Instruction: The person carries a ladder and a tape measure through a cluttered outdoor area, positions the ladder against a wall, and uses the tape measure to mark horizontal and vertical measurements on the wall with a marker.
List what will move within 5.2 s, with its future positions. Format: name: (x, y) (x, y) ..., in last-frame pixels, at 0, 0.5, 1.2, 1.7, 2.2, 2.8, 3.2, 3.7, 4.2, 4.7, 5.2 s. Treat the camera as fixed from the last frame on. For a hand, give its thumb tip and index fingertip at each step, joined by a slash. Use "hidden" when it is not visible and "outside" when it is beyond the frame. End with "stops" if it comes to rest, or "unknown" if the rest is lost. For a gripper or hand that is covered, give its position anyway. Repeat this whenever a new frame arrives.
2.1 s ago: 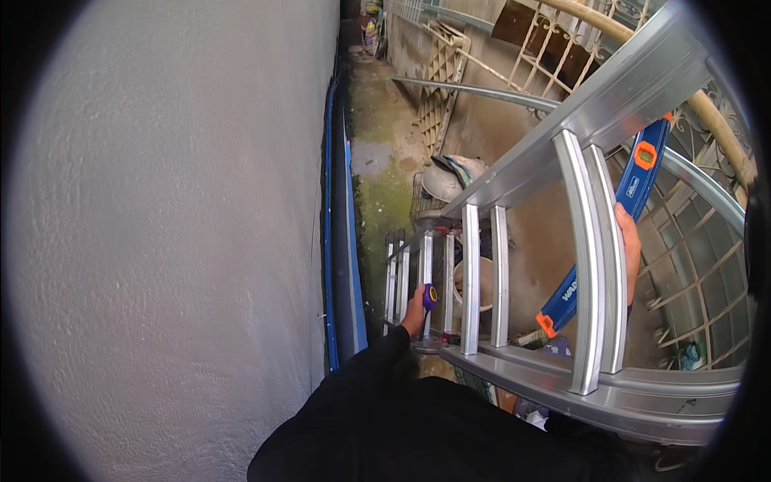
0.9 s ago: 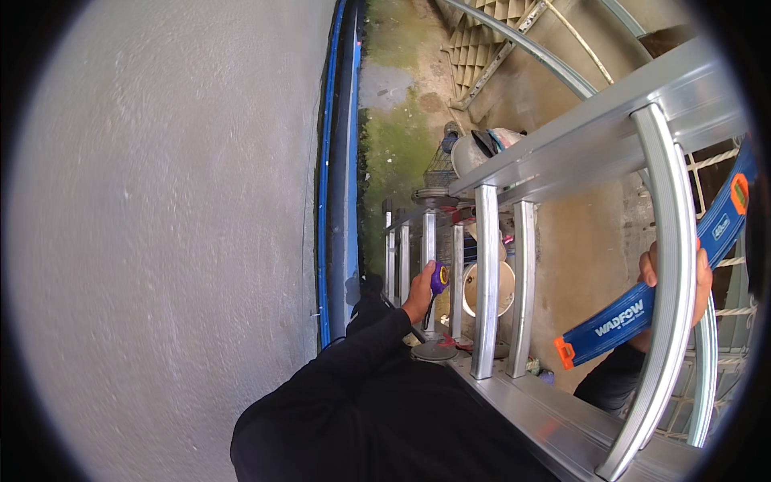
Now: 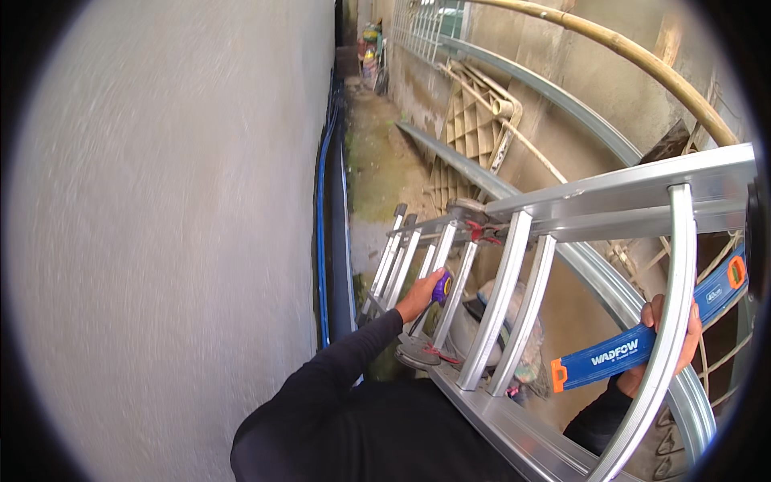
aluminium folding ladder: (496, 301) (484, 280) (457, 248) (442, 213) (448, 209) (393, 158) (340, 153) (332, 177) (321, 164) (322, 142) (330, 173)
purple tape measure: (442, 287) (444, 276) (438, 266) (415, 214) (431, 230) (371, 140) (335, 85) (328, 116) (307, 125) (268, 101) (228, 79)
blue spirit level with orange ends: (657, 335) (672, 301) (569, 230) (555, 200) (559, 216) (528, 165) (443, 106) (336, 149) (346, 69) (398, 133) (343, 230)
left hand: (437, 268)/(443, 286) (440, 257)/(447, 280) (440, 249)/(441, 273) (410, 193)/(430, 218) (436, 207)/(449, 239) (379, 119)/(382, 147) (338, 73)/(348, 90) (316, 97)/(329, 109) (306, 119)/(320, 130) (234, 88)/(254, 79) (231, 88)/(245, 74)
right hand: (695, 303)/(683, 288) (691, 284)/(673, 262) (574, 201)/(583, 201) (559, 167)/(573, 174) (565, 182)/(570, 190) (529, 133)/(552, 135) (443, 77)/(465, 77) (390, 59)/(408, 60) (341, 48)/(360, 47) (377, 135)/(383, 137) (336, 224)/(340, 226)

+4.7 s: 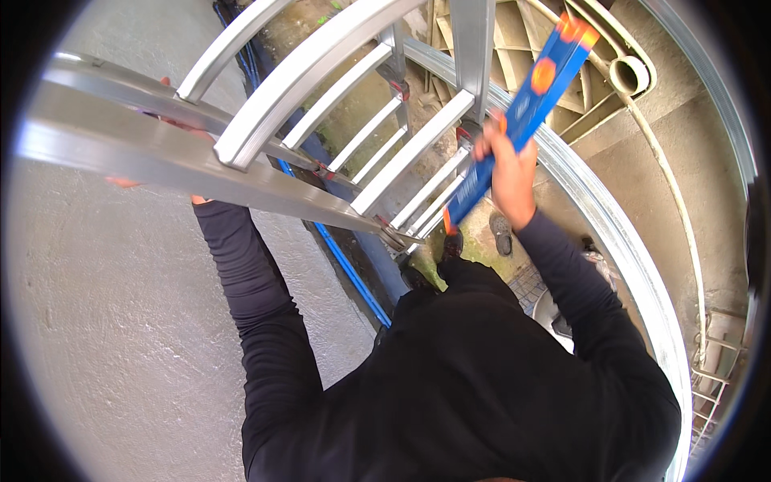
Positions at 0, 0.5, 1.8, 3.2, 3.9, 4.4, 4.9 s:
aluminium folding ladder: (404, 163) (382, 149) (346, 166) (397, 204) (405, 204) (420, 207) (426, 224)
purple tape measure: (214, 97) (132, 130) hidden hidden (130, 119) (172, 116) (324, 117)
blue spirit level with orange ends: (518, 127) (419, 197) (394, 184) (459, 253) (463, 238) stops
left hand: (153, 133)/(170, 94) (146, 132)/(150, 100) (100, 124)/(104, 116) (135, 96)/(117, 115) (151, 95)/(132, 107) (199, 98)/(165, 113) (302, 102)/(328, 103)
right hand: (486, 131)/(487, 123) (410, 196)/(412, 192) (385, 186)/(386, 185) (449, 262)/(448, 257) (450, 250)/(451, 246) (451, 250)/(455, 250) (454, 253)/(455, 252)

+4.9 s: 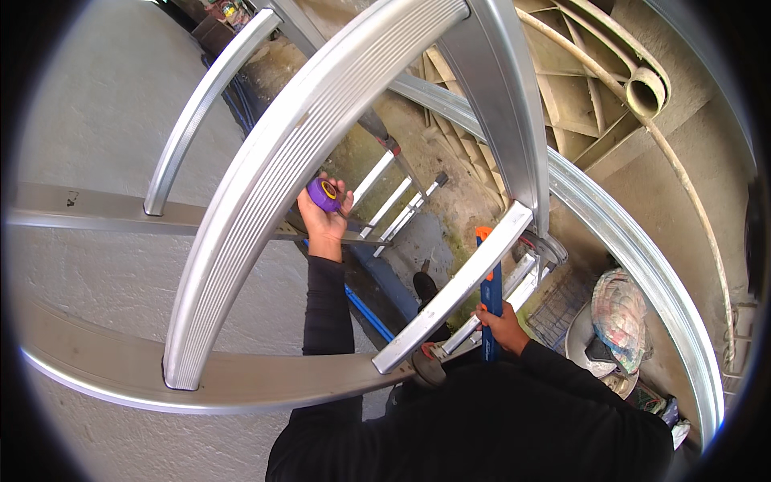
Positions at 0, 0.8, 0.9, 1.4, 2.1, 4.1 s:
aluminium folding ladder: (446, 295) (454, 272) (447, 252) (438, 235) (437, 228) (465, 247)
purple tape measure: (323, 194) (272, 126) (271, 111) (303, 123) (214, 317) (236, 241)
blue spirit level with orange ends: (490, 295) (495, 287) (486, 282) (478, 272) (494, 294) (569, 234)
left hand: (296, 181)/(324, 177) (254, 105)/(277, 104) (257, 89)/(278, 93) (298, 97)/(318, 104) (186, 267)/(185, 251) (243, 175)/(223, 193)
right hand: (477, 313)/(478, 310) (479, 300)/(482, 300) (472, 289)/(475, 288) (464, 268)/(464, 270) (501, 308)/(500, 305) (543, 223)/(538, 207)

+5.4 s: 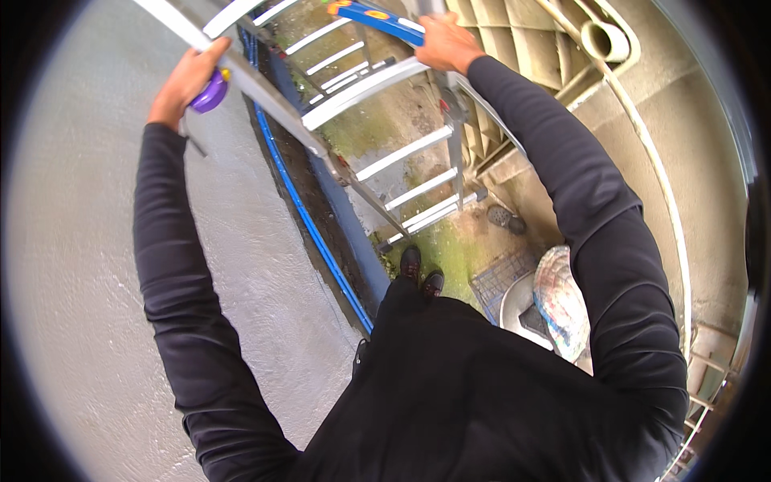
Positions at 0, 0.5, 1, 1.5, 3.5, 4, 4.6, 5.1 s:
aluminium folding ladder: (361, 94) (369, 89) (370, 88) (375, 96) outside outside outside (396, 64)
purple tape measure: (210, 92) (231, 81) (231, 91) (227, 99) (276, 91) (261, 63) (261, 76) (256, 75)
blue spirit level with orange ends: (410, 31) (405, 30) outside outside outside outside outside outside
left hand: (227, 39)/(224, 50) (244, 34)/(240, 33) (244, 36)/(242, 29) (242, 39)/(238, 36) (282, 35)/(265, 41) (276, 6)/(262, 10) (271, 24)/(260, 15) (273, 11)/(263, 21)
right hand: (425, 46)/(423, 29) (440, 48)/(434, 33) outside outside outside outside outside outside

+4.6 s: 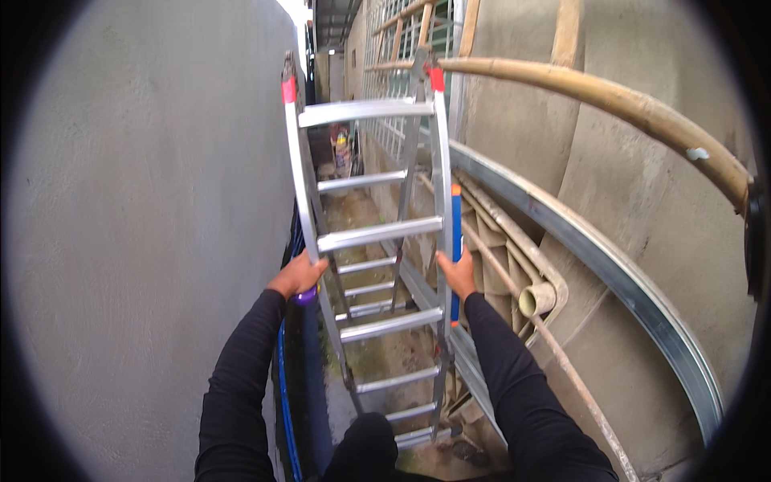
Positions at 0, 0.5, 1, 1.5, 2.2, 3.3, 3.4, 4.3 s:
aluminium folding ladder: (381, 235) (392, 321) (391, 317) (373, 291) (352, 278) (365, 251) (367, 252) (359, 197)
purple tape measure: (306, 293) (304, 291) (297, 292) (279, 244) (285, 249) (305, 234) stops
blue spirit level with orange ends: (457, 253) (464, 249) (457, 247) (435, 244) (414, 228) (417, 200) (418, 204) (416, 218)
left hand: (325, 262)/(320, 247) (329, 254)/(320, 254) (320, 260)/(312, 261) (301, 219)/(295, 220) (306, 223)/(300, 230) (320, 210)/(315, 215) stops
right hand: (439, 254)/(451, 247) (443, 254)/(448, 250) (436, 253)/(442, 251) (417, 227)/(422, 228) (400, 225)/(405, 223) (403, 209)/(410, 203) (404, 210)/(411, 204) (406, 212)/(412, 219)

